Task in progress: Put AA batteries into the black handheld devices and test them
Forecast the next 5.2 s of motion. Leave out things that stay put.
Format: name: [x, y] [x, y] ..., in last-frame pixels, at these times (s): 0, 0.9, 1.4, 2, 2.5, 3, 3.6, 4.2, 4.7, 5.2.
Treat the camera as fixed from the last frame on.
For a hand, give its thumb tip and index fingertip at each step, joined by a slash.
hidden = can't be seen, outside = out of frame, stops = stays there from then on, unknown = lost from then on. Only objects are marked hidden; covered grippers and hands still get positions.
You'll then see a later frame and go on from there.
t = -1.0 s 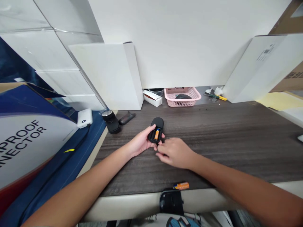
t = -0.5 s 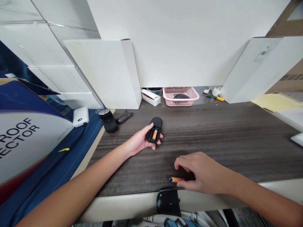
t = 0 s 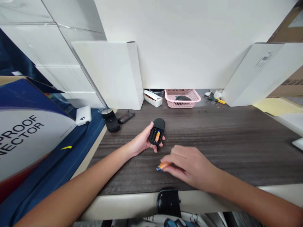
black handheld lint remover: [158, 131] [162, 131] [164, 126] [164, 126] [161, 131] [158, 129] [159, 125] [157, 125] [159, 124] [159, 123]
orange and blue AA battery: [163, 166] [159, 139] hidden hidden [158, 138] hidden hidden hidden hidden hidden
left hand: [153, 123]/[164, 136] [164, 139]/[166, 137] [161, 139]/[166, 129] [163, 139]/[167, 132] [160, 130]/[165, 135] [160, 130]/[164, 130] [163, 133]/[164, 127] [162, 130]/[162, 127] [163, 133]/[164, 128] [164, 133]/[164, 129]
right hand: [165, 167]/[165, 164] [168, 126]/[168, 120] [163, 131]/[169, 118] [164, 129]/[171, 115] [166, 129]/[173, 111] [162, 139]/[157, 123] [162, 130]/[159, 125] [161, 135]/[159, 131] [161, 131]/[158, 129] [162, 133]/[160, 131]

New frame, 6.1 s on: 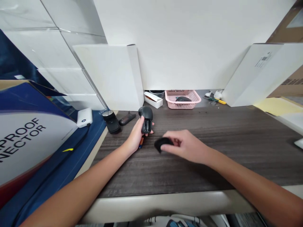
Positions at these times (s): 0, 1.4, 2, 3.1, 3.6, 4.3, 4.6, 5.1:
black handheld lint remover: hidden [153, 124] [159, 132] [236, 106] stops
black handheld lint remover: [183, 99] [183, 99] [183, 99] [183, 99] [176, 83] [142, 119] [141, 118] [146, 121]
orange and blue AA battery: [141, 143] [141, 143] [141, 143] [141, 143] [141, 143] [141, 143] [145, 141] [166, 132]
black battery cover: [163, 144] [155, 134] [159, 139] hidden hidden hidden hidden hidden
right hand: [162, 151]/[165, 149] [154, 145]/[158, 128] [155, 151]/[158, 120] [191, 99]/[186, 94] [174, 91]/[180, 85] [155, 140]/[155, 135] [146, 159]/[141, 150] [163, 134]/[161, 131]

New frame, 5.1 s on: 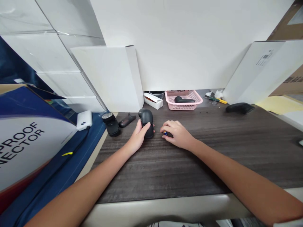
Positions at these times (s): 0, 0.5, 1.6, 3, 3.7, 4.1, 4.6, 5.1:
black handheld lint remover: [147, 123] [149, 126] [150, 127] [159, 124] [172, 123] [168, 128] [166, 129] [163, 129]
orange and blue AA battery: [167, 134] [160, 129] [152, 132] hidden hidden hidden hidden hidden
left hand: [151, 123]/[149, 120] [148, 122]/[153, 121] [155, 126]/[154, 128] [158, 133]/[162, 122] [155, 129]/[153, 121] [156, 130]/[154, 122] [157, 131]/[156, 126] [161, 135]/[157, 129]
right hand: [164, 136]/[162, 133] [163, 130]/[159, 128] [174, 125]/[175, 125] [160, 132]/[166, 118] [176, 113]/[167, 120] [170, 118]/[166, 126] [168, 121]/[166, 129] [167, 124]/[162, 122]

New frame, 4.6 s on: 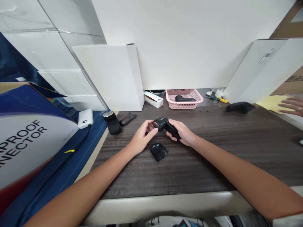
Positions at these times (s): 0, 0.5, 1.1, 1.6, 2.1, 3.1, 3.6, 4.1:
left hand: [157, 129]/[156, 124] [161, 134]/[157, 127] [162, 140]/[153, 138] [158, 132]/[154, 130] [160, 132]/[154, 128] [159, 131]/[154, 127] [158, 130]/[155, 129] [160, 132]/[155, 129]
right hand: [168, 119]/[166, 127] [167, 122]/[162, 121] [164, 134]/[160, 121] [166, 126]/[162, 120] stops

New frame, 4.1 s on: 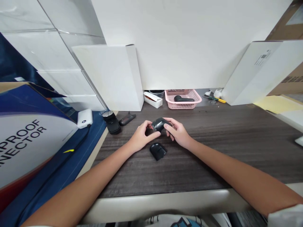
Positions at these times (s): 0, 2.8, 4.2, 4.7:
black handheld lint remover: [160, 125] [168, 121] [181, 147] [177, 132]
left hand: [159, 132]/[154, 128] [154, 130]/[157, 124] [181, 184]/[174, 135] [158, 134]/[156, 118]
right hand: [164, 126]/[162, 120] [173, 119]/[168, 113] [178, 139]/[192, 113] [182, 142]/[200, 114]

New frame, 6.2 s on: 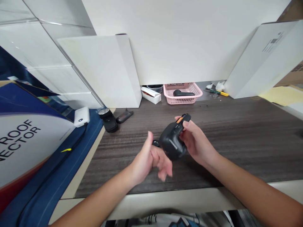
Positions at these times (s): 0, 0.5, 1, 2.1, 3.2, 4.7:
black handheld lint remover: [174, 137] [161, 129] [157, 132] [154, 134] [145, 121] [157, 131]
orange and blue AA battery: hidden [173, 128] [165, 131] [166, 117] stops
orange and blue AA battery: hidden [172, 134] [165, 134] [165, 131] [168, 125] [168, 125]
black battery cover: [156, 144] [156, 144] [156, 144] [156, 144] [156, 144] [167, 131]
left hand: [153, 135]/[169, 176] [161, 141]/[157, 119] [154, 138]/[153, 125] [157, 146]/[155, 126] [151, 127]/[144, 114] [154, 138]/[154, 126]
right hand: [181, 124]/[177, 120] [165, 144]/[171, 123] [173, 137]/[163, 128] [166, 133]/[164, 127] [160, 148]/[157, 133] [170, 135]/[169, 130]

